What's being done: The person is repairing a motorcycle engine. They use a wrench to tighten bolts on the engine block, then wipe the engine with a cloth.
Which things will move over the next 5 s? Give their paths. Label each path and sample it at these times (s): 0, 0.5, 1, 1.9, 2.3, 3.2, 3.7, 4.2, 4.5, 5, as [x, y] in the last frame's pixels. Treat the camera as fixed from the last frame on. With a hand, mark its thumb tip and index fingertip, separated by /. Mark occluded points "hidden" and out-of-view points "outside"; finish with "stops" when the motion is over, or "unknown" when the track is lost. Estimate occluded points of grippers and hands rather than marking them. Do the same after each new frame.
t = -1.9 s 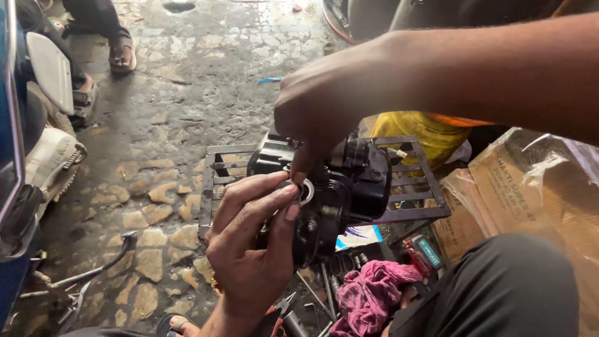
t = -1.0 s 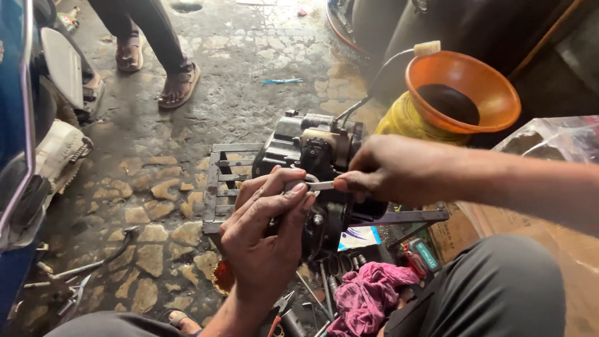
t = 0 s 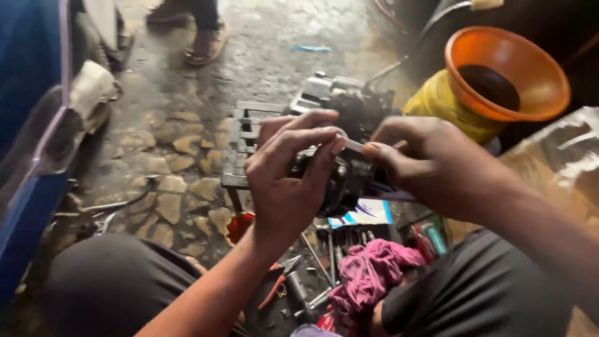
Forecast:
metal ring wrench: [363, 149] [430, 156] [421, 175] [421, 178] [424, 175] [355, 120] [362, 122] [358, 127] [352, 129] [371, 110]
small knobbed tappet adjusting tool: [323, 134] hidden hidden hidden hidden [271, 139] [269, 144] [272, 148] [260, 144] hidden
black motorcycle engine: [342, 145] [342, 145] [342, 145] [342, 145] [342, 145] [342, 145] [342, 145] [342, 145] [342, 145] [371, 133]
left hand: [341, 140]/[332, 129] [339, 132]/[334, 128] [324, 126]/[312, 128] [341, 127]/[316, 128] [348, 123]/[336, 121] [297, 135]/[291, 131] [301, 137]/[290, 137] [304, 141]/[293, 139] [294, 141]/[281, 135] [333, 85]/[314, 104]
right hand: [372, 147]/[378, 151] [434, 166]/[426, 176] [425, 183]/[415, 190] [420, 185]/[412, 190] [424, 183]/[416, 186] [351, 117]/[387, 113] [358, 137]/[382, 123] [343, 138]/[384, 132] [339, 137]/[380, 132] [361, 107]/[379, 121]

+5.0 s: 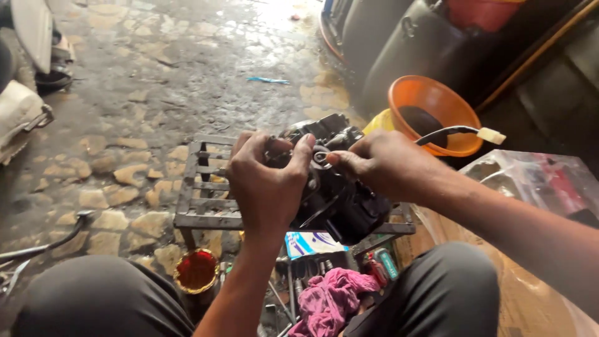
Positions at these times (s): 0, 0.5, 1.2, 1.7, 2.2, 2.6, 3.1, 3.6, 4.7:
metal ring wrench: [339, 159] [347, 150] [344, 152] [433, 176] [487, 254] [481, 269] [409, 276] [349, 287] hidden
black motorcycle engine: [339, 180] [340, 177] [338, 169] [336, 186] [337, 190] [331, 186] [321, 187] stops
left hand: [305, 139]/[287, 155] [299, 136]/[288, 147] [295, 132]/[283, 142] [319, 151]/[307, 145] [310, 156]/[301, 141] [306, 148]/[294, 143] [254, 209]/[253, 196] [253, 207]/[252, 197] [243, 207]/[235, 193]
right hand: [330, 158]/[345, 169] [340, 149]/[362, 168] [347, 153]/[365, 185] [412, 186]/[409, 210] [471, 263]/[458, 276] [462, 278]/[452, 288] [396, 292]/[395, 300] [342, 298]/[339, 309] [233, 246]/[238, 230]

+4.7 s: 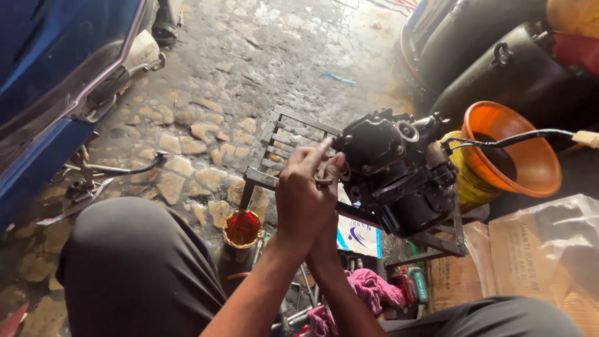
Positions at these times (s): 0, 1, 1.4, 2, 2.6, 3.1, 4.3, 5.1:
metal ring wrench: hidden [368, 200] [382, 236] [365, 273] [356, 278] [353, 280] [346, 287] [342, 287]
small knobbed tappet adjusting tool: [323, 182] [327, 186] [329, 188] [313, 186] [336, 171] [340, 174] [323, 176] hidden
left hand: [343, 157]/[332, 147] [329, 158]/[330, 161] [345, 173]/[347, 163] [318, 192]/[311, 187] [341, 176]/[334, 159] [340, 174]/[340, 159] [344, 167]/[342, 161] [344, 169]/[347, 159]
right hand: [300, 203]/[305, 192] [375, 216]/[369, 221] [396, 257]/[389, 255] [376, 292]/[369, 288] [366, 296]/[356, 299] [362, 297]/[354, 300] [355, 302]/[348, 302] [352, 303]/[347, 295]

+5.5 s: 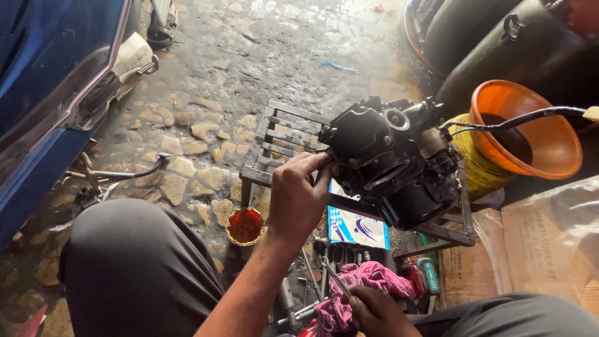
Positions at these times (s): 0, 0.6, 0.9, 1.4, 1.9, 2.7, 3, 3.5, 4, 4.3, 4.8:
metal ring wrench: [341, 286] [340, 288] [341, 288] [338, 278] [333, 234] [334, 197] stops
left hand: [332, 163]/[332, 154] [331, 165]/[332, 154] [331, 164]/[332, 156] [332, 166]/[333, 157] [315, 156]/[315, 158] [310, 169]/[312, 161] [321, 165]/[325, 159] [311, 156]/[319, 158] [319, 158]/[310, 142] [315, 168]/[308, 148] [315, 167]/[305, 155]
right hand: [352, 301]/[347, 300] [349, 302]/[343, 297] [350, 302]/[345, 303] [344, 294]/[341, 293] [328, 243]/[324, 242] [329, 202]/[324, 197] stops

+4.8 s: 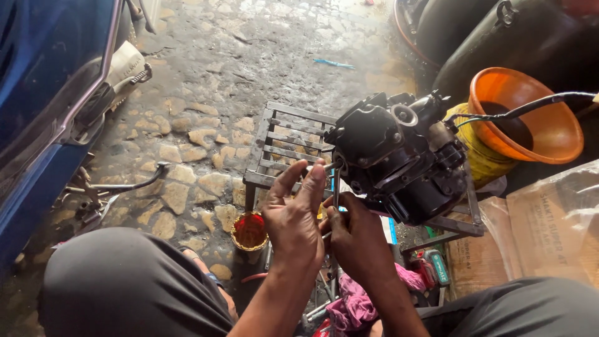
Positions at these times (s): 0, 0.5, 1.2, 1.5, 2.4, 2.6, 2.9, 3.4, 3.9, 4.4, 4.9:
metal ring wrench: [336, 198] [336, 196] [348, 200] [346, 201] [343, 198] [342, 196] [326, 192] [332, 197] [351, 189] [338, 198] [326, 187]
left hand: [315, 175]/[303, 163] [320, 175]/[306, 162] [321, 174]/[308, 161] [319, 167]/[311, 155] [315, 167]/[308, 162] [313, 168]/[307, 164] [318, 167]/[310, 164] [317, 168]/[311, 165] [317, 163]/[309, 170] [312, 156]/[307, 187] [309, 154]/[309, 186]
right hand: [329, 212]/[326, 209] [327, 210]/[326, 209] [343, 208]/[337, 205] [339, 209]/[334, 207] [345, 211]/[345, 209] [344, 213]/[347, 218] [312, 209]/[318, 212] [327, 209]/[324, 219] [355, 202]/[360, 215] [336, 208]/[324, 209] [320, 200]/[310, 204]

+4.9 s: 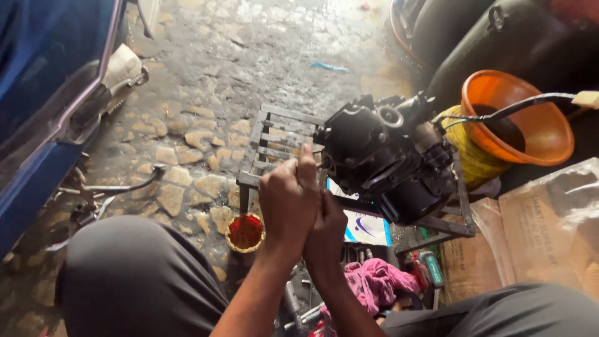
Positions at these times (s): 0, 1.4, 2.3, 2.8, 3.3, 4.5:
metal ring wrench: [323, 183] [339, 182] [334, 190] [402, 100] [393, 106] [347, 254]
left hand: [306, 149]/[306, 181] [328, 160]/[297, 148] [362, 139]/[330, 116] [328, 160]/[327, 148] [326, 162]/[329, 149] [332, 160]/[332, 165]
right hand: [317, 195]/[307, 199] [341, 187]/[334, 190] [333, 192]/[329, 198] [383, 101]/[381, 82] [379, 105]/[374, 99] [349, 267]/[346, 258]

